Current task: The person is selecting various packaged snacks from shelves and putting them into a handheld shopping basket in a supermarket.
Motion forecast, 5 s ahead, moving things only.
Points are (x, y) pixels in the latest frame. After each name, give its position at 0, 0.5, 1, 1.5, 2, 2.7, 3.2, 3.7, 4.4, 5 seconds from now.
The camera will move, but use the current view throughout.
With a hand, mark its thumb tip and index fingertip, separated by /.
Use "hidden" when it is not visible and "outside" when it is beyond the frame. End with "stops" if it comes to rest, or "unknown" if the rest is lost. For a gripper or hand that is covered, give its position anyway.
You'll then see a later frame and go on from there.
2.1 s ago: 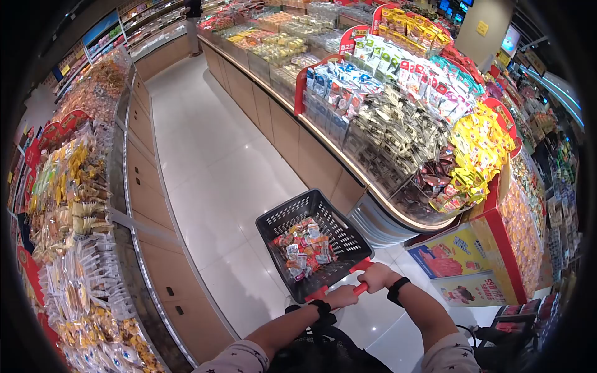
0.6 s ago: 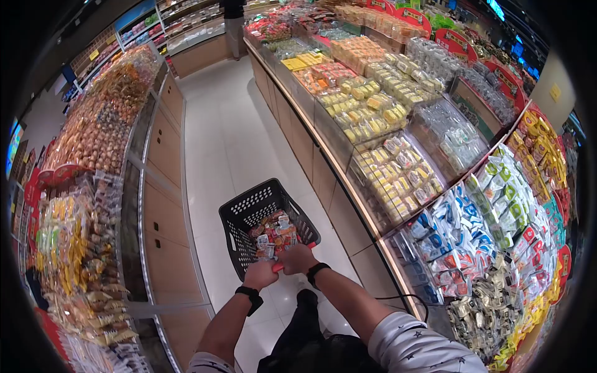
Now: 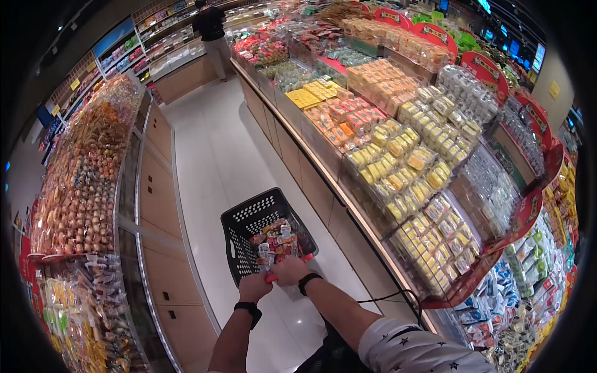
black shopping basket with red handle: (269, 235) (246, 205) (236, 176) (231, 154) (223, 143) (220, 122) (218, 109) (219, 105) (221, 106) (215, 115)
left hand: (269, 281)/(265, 277) (243, 249)/(240, 247) (226, 211)/(223, 209) (219, 182)/(216, 181) (214, 171)/(212, 169) (216, 141)/(214, 140) (213, 127)/(211, 126) (207, 122)/(206, 120) (190, 123)/(192, 124) (172, 119)/(173, 119)
right hand: (279, 277)/(277, 269) (253, 242)/(252, 237) (234, 206)/(234, 202) (226, 176)/(227, 174) (221, 165)/(221, 163) (223, 139)/(224, 136) (220, 124)/(221, 121) (214, 118)/(216, 117) (197, 116)/(199, 118) (187, 129)/(190, 129)

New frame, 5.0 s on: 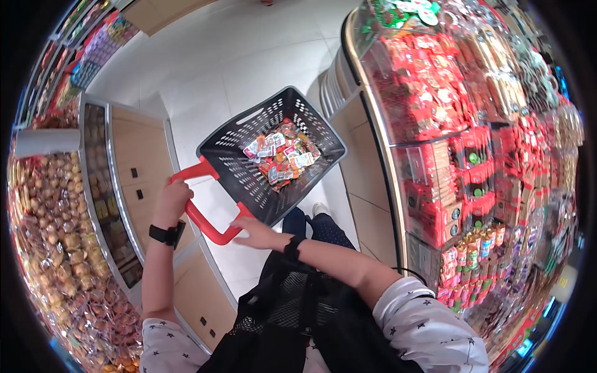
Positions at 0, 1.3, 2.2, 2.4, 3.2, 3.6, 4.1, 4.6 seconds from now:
black shopping basket with red handle: (272, 157) (274, 183) stops
red snack packet with clear window: hidden hidden (295, 199) (291, 198) (292, 228) (302, 227) stops
left hand: (185, 198)/(190, 199) (370, 223)/(365, 215) (338, 214)/(326, 206) (327, 218)/(311, 213) (301, 226)/(295, 223) (311, 222)/(297, 221) stops
right hand: (236, 240)/(234, 224) (295, 184)/(296, 175) (300, 198)/(302, 198) (293, 202)/(294, 200) (297, 220)/(273, 212) (281, 173)/(283, 176) (284, 177)/(287, 173) (284, 168)/(288, 170)

